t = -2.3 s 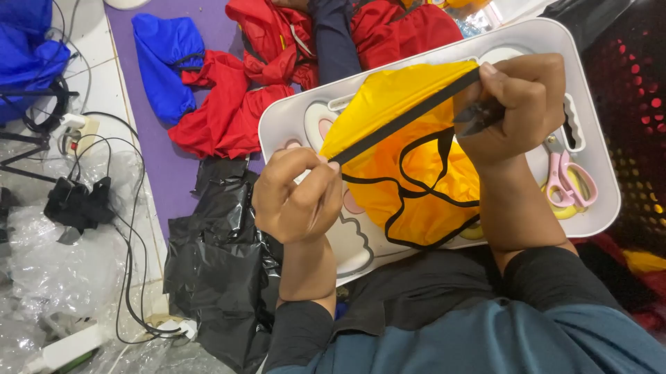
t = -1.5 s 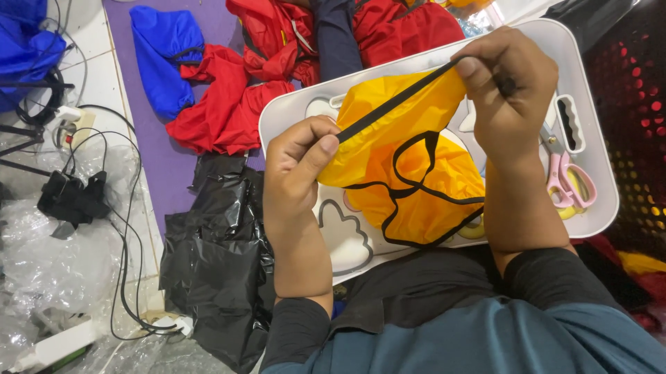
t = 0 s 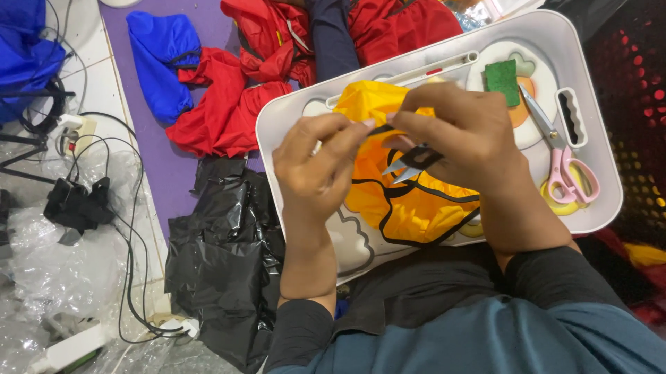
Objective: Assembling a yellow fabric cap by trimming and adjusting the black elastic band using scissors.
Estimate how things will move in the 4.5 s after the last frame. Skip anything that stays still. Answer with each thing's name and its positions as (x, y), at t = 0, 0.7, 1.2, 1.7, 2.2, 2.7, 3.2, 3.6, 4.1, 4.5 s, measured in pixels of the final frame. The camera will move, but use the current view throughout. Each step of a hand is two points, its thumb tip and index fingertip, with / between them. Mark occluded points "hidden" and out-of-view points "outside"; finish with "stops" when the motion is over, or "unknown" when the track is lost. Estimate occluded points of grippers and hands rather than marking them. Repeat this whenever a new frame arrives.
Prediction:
yellow fabric cap with black elastic: (393, 171) (382, 141) (396, 153) (396, 152) (392, 154) (388, 159) (388, 159) (390, 157) (381, 136) (375, 140)
black thread snips: (412, 163) (475, 144) (527, 84) (523, 71) (500, 95) (465, 123) (422, 159) (428, 160) (476, 138) (487, 119)
left hand: (363, 136)/(368, 126) (287, 145)/(291, 153) (328, 153)/(336, 149) (318, 145)/(319, 149) (339, 145)/(335, 137) (349, 131)/(345, 116) (379, 137)/(376, 128) (367, 139)/(359, 140) (303, 142)/(299, 143) (319, 145)/(317, 123)
right hand: (388, 136)/(400, 119) (460, 81)/(475, 94) (475, 80)/(476, 81) (470, 72)/(477, 69) (445, 82)/(449, 80) (414, 122)/(427, 97) (410, 123)/(412, 122) (418, 111)/(425, 112) (490, 79)/(501, 90) (457, 74)/(462, 76)

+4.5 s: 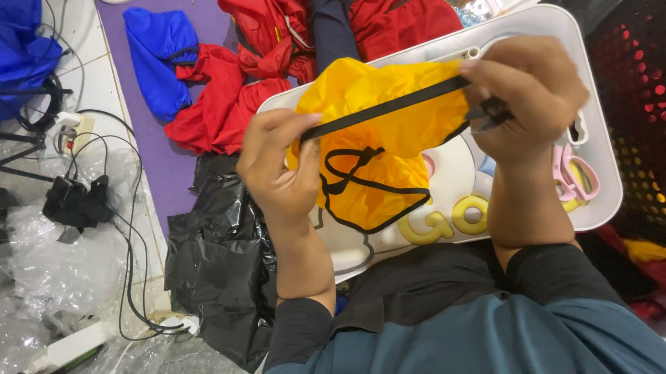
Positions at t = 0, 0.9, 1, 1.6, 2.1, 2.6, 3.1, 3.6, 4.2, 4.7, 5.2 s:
yellow fabric cap with black elastic: (375, 135) (381, 156) (382, 157) (374, 156) (380, 145) (338, 131) (338, 136) (342, 132) (343, 139) (343, 145) (351, 143)
black thread snips: (489, 114) (518, 69) (509, 69) (424, 100) (382, 115) (434, 124) (468, 118) (448, 140) (432, 137) (444, 136) (422, 145)
left hand: (317, 141)/(316, 118) (327, 155)/(328, 156) (319, 155)/(327, 154) (342, 127)/(343, 114) (361, 124)/(349, 114) (337, 159)/(364, 142) (323, 160)/(332, 155) (345, 156)/(358, 161) (343, 160)/(357, 171) (338, 168)/(339, 167) (368, 173)/(357, 161)
right hand: (459, 68)/(464, 69) (475, 86)/(463, 90) (468, 86)/(458, 90) (423, 90)/(421, 62) (388, 107)/(389, 88) (398, 118)/(389, 105) (438, 120)/(443, 115) (429, 138)/(421, 152) (412, 142)/(418, 149) (434, 133)/(432, 144) (404, 148)/(406, 156)

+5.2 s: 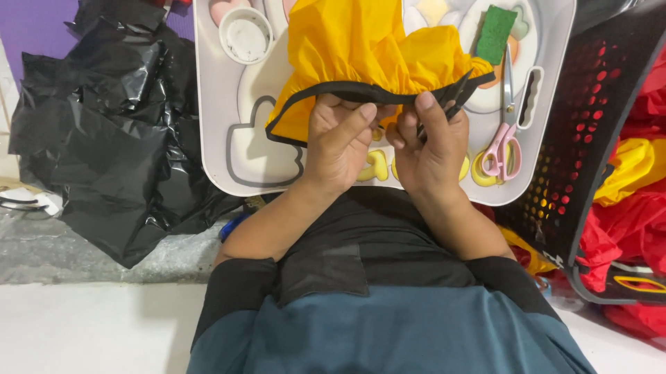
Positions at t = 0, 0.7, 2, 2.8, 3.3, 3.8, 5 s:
yellow fabric cap with black elastic: (362, 57) (351, 58) (360, 68) (359, 70) stops
black thread snips: (452, 100) (429, 123) (405, 117) (400, 119) (404, 121) (406, 123) (396, 124)
left hand: (372, 111)/(364, 89) (352, 93)/(352, 83) (376, 108)/(374, 91) (379, 117)/(370, 93) (386, 120)/(377, 95) (384, 120)/(376, 96) (379, 125)/(367, 99)
right hand: (429, 93)/(423, 104) (432, 138)/(417, 91) (409, 130)/(414, 107) (404, 131)/(411, 110) (404, 131)/(411, 110) (404, 130)/(412, 108) (389, 134)/(405, 110)

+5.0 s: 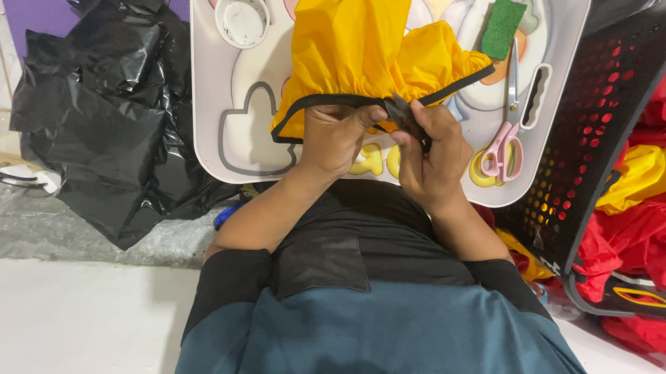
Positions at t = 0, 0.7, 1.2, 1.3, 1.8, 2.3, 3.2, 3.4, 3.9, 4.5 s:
black thread snips: (405, 118) (405, 115) (412, 118) (424, 114) (403, 120) (398, 117) (423, 126) (454, 105) (444, 122) (433, 112)
left hand: (386, 118)/(376, 90) (381, 113)/(374, 86) (383, 117)/(377, 94) (374, 108)/(375, 100) (369, 101)/(370, 98) (371, 105)/(372, 84) (380, 113)/(381, 104) (393, 119)/(401, 95) (393, 136)/(395, 87) (392, 126)/(387, 110)
right hand: (397, 128)/(416, 104) (404, 128)/(416, 101) (409, 123)/(418, 104) (423, 136)/(427, 107) (400, 135)/(414, 105) (397, 131)/(406, 105) (394, 119)/(408, 100) (437, 85)/(432, 80) (419, 123)/(416, 114) (413, 116)/(411, 109)

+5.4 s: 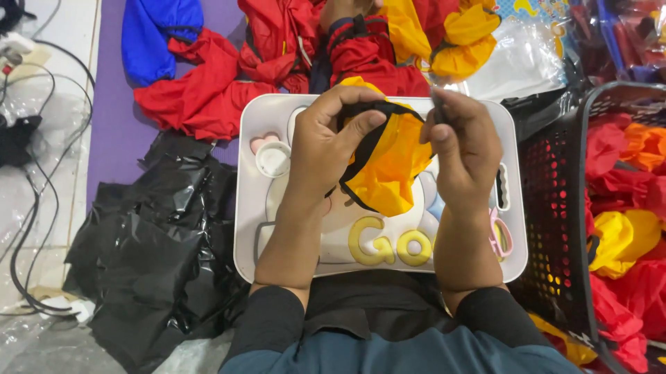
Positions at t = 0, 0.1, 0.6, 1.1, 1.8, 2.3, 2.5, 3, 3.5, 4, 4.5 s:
yellow fabric cap with black elastic: (387, 154) (384, 156) (385, 150) (391, 140) (388, 146) (389, 148) (387, 149) stops
black thread snips: (437, 106) (450, 107) (450, 117) (462, 134) (440, 121) (447, 115) (443, 116) (419, 132) (414, 135) stops
left hand: (385, 116)/(383, 103) (387, 117)/(385, 104) (379, 117)/(366, 104) (395, 123)/(384, 112) (401, 121)/(389, 106) (402, 118)/(390, 109) (393, 122)/(381, 110) (388, 133)/(367, 107) (393, 140)/(378, 118) stops
right hand: (441, 125)/(438, 92) (453, 126)/(448, 91) (451, 132)/(453, 101) (456, 151)/(465, 109) (439, 139)/(441, 103) (443, 134)/(441, 97) (439, 139)/(443, 104) (412, 148)/(422, 116) (409, 152)/(419, 123) (409, 152)/(418, 124) (409, 147)/(418, 123)

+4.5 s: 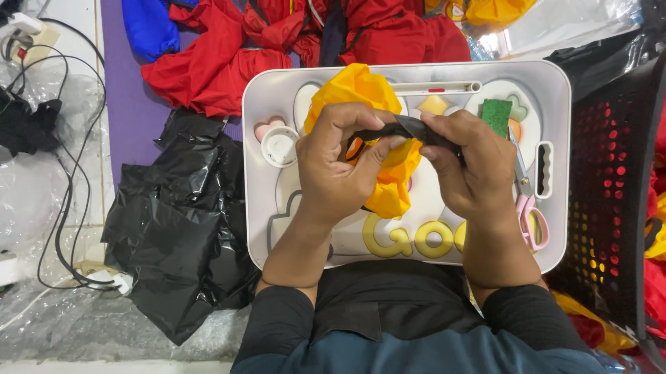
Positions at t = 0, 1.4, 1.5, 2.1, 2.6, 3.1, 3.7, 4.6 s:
yellow fabric cap with black elastic: (383, 154) (391, 154) (391, 154) (394, 155) (396, 154) (394, 152) (399, 146) (395, 146)
black thread snips: (420, 131) (432, 132) (441, 128) (423, 133) (431, 131) (434, 133) (465, 118) (450, 158)
left hand: (397, 143)/(374, 125) (399, 145)/(371, 126) (398, 143)/(369, 125) (400, 142)/(374, 126) (399, 135)/(383, 128) (395, 134)/(382, 137) (393, 128)/(393, 115) (412, 137)/(403, 123)
right hand: (418, 145)/(426, 119) (421, 145)/(434, 121) (434, 145)/(448, 115) (417, 149)/(431, 122) (428, 137)/(429, 110) (431, 141)/(433, 110) (463, 130)/(468, 99) (427, 145)/(441, 133)

